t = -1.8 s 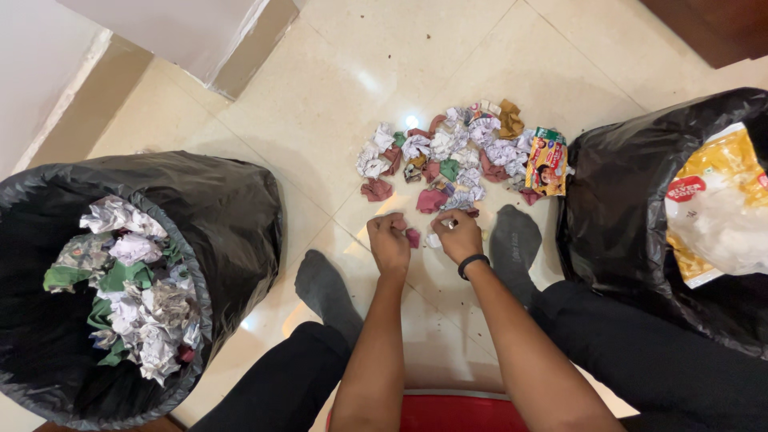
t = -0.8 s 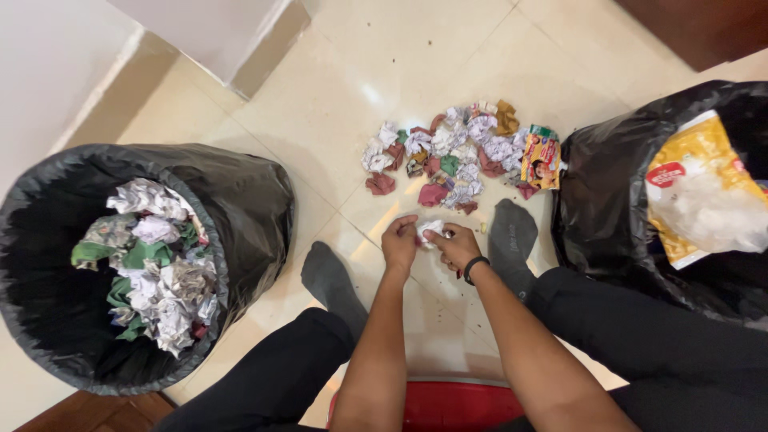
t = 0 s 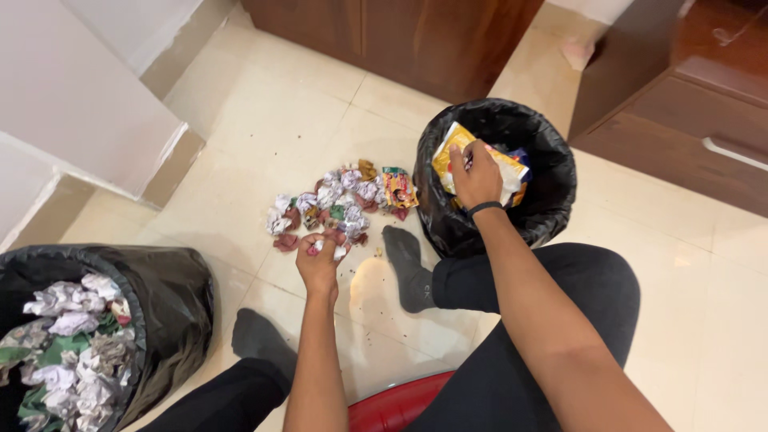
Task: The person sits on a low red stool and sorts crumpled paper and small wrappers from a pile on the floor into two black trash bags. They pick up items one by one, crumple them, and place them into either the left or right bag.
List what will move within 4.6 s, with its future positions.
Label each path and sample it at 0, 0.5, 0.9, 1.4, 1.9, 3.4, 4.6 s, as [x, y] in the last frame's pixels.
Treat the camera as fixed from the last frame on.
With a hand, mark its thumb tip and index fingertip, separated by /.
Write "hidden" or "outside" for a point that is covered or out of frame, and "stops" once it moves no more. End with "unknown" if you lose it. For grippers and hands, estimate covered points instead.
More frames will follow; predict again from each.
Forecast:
large yellow and white pouch: [462, 154] [470, 148] [480, 157] stops
red plastic wrapper: hidden [520, 188] [492, 194] stops
crumpled clear plastic bag: [510, 174] [525, 163] [515, 171] stops
bunch of pink and white paper scraps: [324, 246] [331, 244] [309, 253] [89, 344] [138, 345] hidden hidden
white and reddish crumpled paper: [277, 223] [277, 223] [277, 223] [277, 223] [277, 223] [284, 227] [93, 371]
crumpled white paper ball: [307, 202] [307, 202] [307, 202] [307, 202] [307, 202] [312, 191] [271, 301]
left hand: [333, 237]/[324, 238] [333, 241]/[324, 228] [310, 237]/[321, 248] [80, 318]/[118, 326] [64, 333]/[45, 340] [288, 225]/[275, 220] [49, 374]/[93, 356]
right hand: [453, 150]/[465, 159] [463, 160]/[473, 148] [337, 237]/[337, 232] [282, 281]/[282, 278] [313, 267]/[312, 265] [316, 202]/[310, 183] [256, 276]/[268, 291]

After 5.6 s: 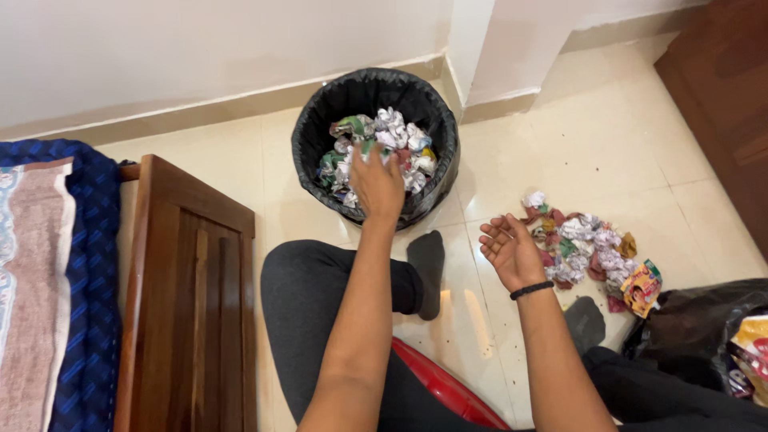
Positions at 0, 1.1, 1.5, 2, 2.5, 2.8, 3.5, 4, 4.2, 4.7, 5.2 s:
crumpled dusky red paper: [504, 223] [504, 223] [510, 238] [525, 261] [503, 263] [512, 280] [534, 282] [484, 271] [491, 272] [491, 273] [488, 254]
crumpled printed white paper: hidden [552, 278] [556, 273] [539, 288] [551, 306] [542, 311] [540, 301] [548, 301] [535, 293] [529, 288] [540, 261]
left hand: [393, 154]/[381, 146] [480, 227]/[471, 211] [534, 257]/[518, 229] [533, 274]/[535, 258] [509, 264]/[511, 260] [528, 292]/[524, 284] [549, 285]/[545, 280] [502, 262]/[495, 275] [510, 265]/[500, 267] [512, 265]/[503, 268] [507, 250]/[504, 247]
right hand: [510, 217]/[496, 225] [547, 282]/[574, 276] [541, 272]/[570, 269] [529, 292]/[546, 283] [551, 302]/[555, 301] [554, 297]/[545, 305] [553, 283]/[538, 282] [533, 295]/[541, 294] [522, 289]/[535, 285] [520, 282]/[526, 283] [528, 253]/[525, 252]

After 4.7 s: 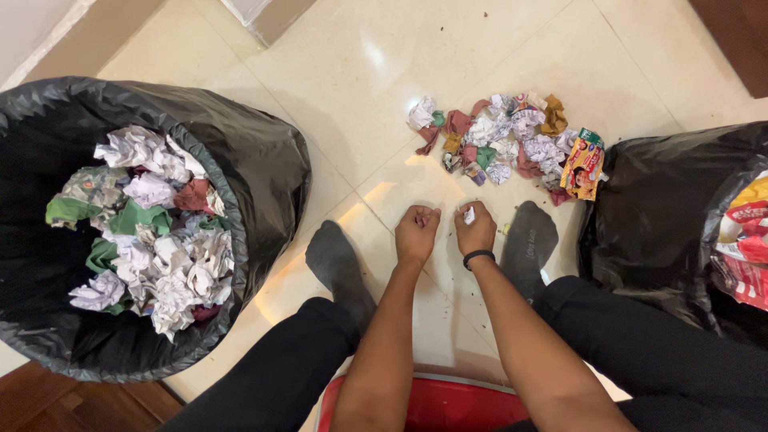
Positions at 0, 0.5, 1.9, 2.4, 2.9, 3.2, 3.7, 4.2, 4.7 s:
crumpled dusky red paper: [421, 218] [405, 209] [60, 263] stops
white paper wad with red scrap: [421, 113] [421, 113] [421, 113] [421, 113] [423, 118] [410, 139] [415, 199] [389, 229] [175, 300]
crumpled white paper wad: [485, 128] [485, 128] [485, 128] [485, 128] [483, 130] [481, 132] [489, 139] [454, 214] [350, 276]
left hand: [438, 210]/[430, 215] [421, 210]/[417, 205] outside/[50, 262] [437, 190]/[417, 197] [437, 153]/[433, 118] [425, 165]/[419, 144] [430, 203]/[419, 193] [401, 232]/[404, 220] [116, 324]/[192, 315]
right hand: [457, 213]/[464, 210] [447, 201]/[443, 200] [266, 201]/[273, 200] [456, 156]/[453, 169] [481, 143]/[483, 109] [482, 145]/[478, 113] [485, 143]/[502, 135] [461, 199]/[449, 192] [319, 259]/[344, 263]

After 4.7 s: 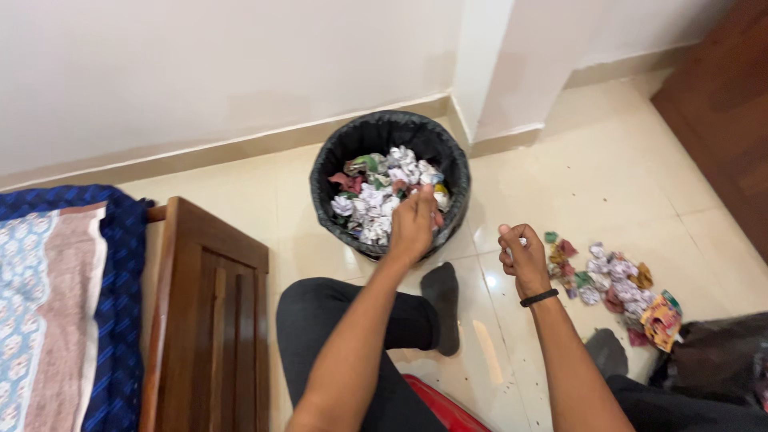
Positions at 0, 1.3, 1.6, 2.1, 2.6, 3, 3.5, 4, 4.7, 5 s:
small colorful snack wrapper: [661, 320] [661, 320] [661, 320] [644, 311] [568, 302] [621, 310] [682, 349] [754, 394] stops
left hand: [430, 187]/[437, 214] [486, 216]/[485, 213] [537, 296]/[535, 296] [537, 316]/[532, 316] [562, 307]/[568, 301] [618, 304]/[623, 298] [696, 345]/[702, 345] [666, 338]/[668, 337] [526, 288]/[527, 275] [547, 288]/[552, 269]
right hand: [505, 227]/[511, 241] [542, 226]/[535, 235] [585, 281]/[590, 283] [608, 318]/[627, 315] [577, 308]/[584, 292] [638, 302]/[629, 302] [763, 399]/[754, 402] outside [577, 320]/[580, 318] [563, 304]/[582, 288]

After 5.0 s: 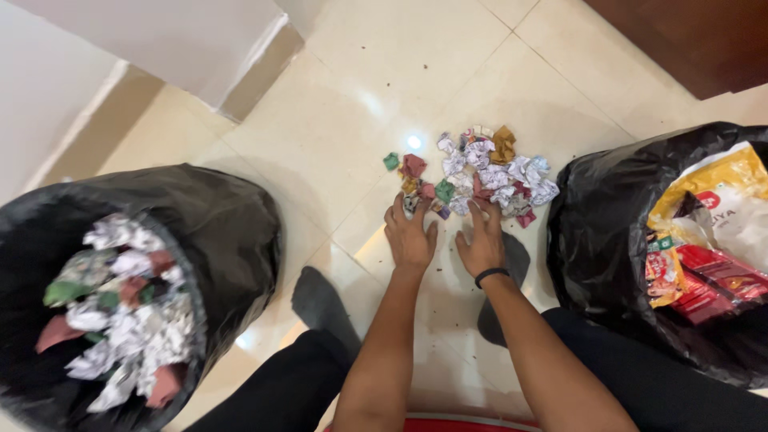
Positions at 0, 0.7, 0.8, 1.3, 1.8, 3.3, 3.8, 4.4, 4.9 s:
crumpled newspaper scraps: [412, 203] [431, 221] [431, 225] [425, 232] [412, 225] [170, 342] [75, 360] hidden hidden
green and white paper bunch: [450, 196] [446, 196] [446, 197] [446, 208] [447, 213] [287, 316] [209, 295] [191, 286] [178, 279]
left hand: [433, 227]/[426, 203] [452, 241]/[437, 210] [450, 243]/[436, 217] [434, 238]/[431, 227] [420, 218]/[417, 218] [144, 350]/[205, 363] [22, 383]/[58, 351] [19, 405]/[65, 365] [406, 271]/[389, 256]
right hand: [457, 233]/[467, 202] [449, 215]/[454, 177] [447, 217]/[451, 175] [440, 222]/[452, 203] [441, 223]/[451, 217] [259, 337]/[242, 335] [155, 319]/[184, 334] [267, 230]/[270, 227] [459, 222]/[465, 222]

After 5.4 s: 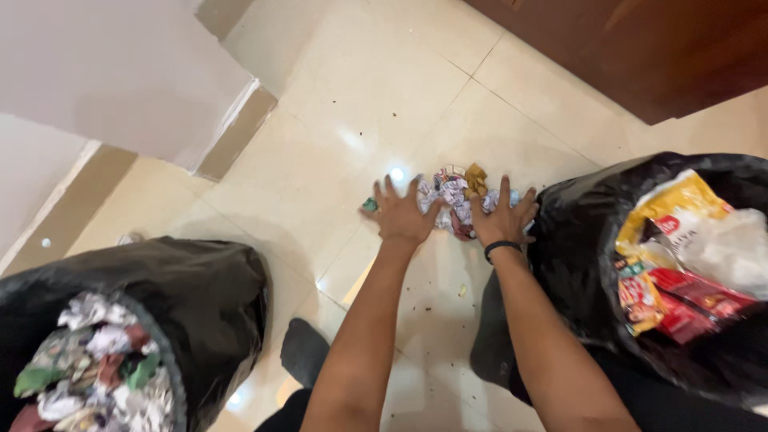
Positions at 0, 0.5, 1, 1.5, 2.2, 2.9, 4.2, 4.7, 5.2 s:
crumpled mustard paper: [476, 180] [456, 187] [414, 221] [414, 221] [415, 219] [420, 246] outside hidden hidden
crumpled bluish white paper: hidden hidden hidden [447, 235] [477, 234] [448, 256] outside outside [173, 402]
heap of crumpled papers: [460, 204] [452, 223] [418, 261] [430, 268] stops
left hand: [442, 202]/[415, 180] [456, 202]/[451, 183] [403, 217]/[393, 201] [394, 210]/[399, 197] [428, 223]/[421, 214] [407, 244]/[413, 234] outside outside outside/[121, 431]
right hand: [471, 199]/[506, 179] [458, 206]/[467, 191] [434, 223]/[443, 210] [434, 242]/[451, 228] [465, 230]/[464, 226] [442, 252]/[438, 243] [212, 422]/outside outside [140, 389]/[187, 391]

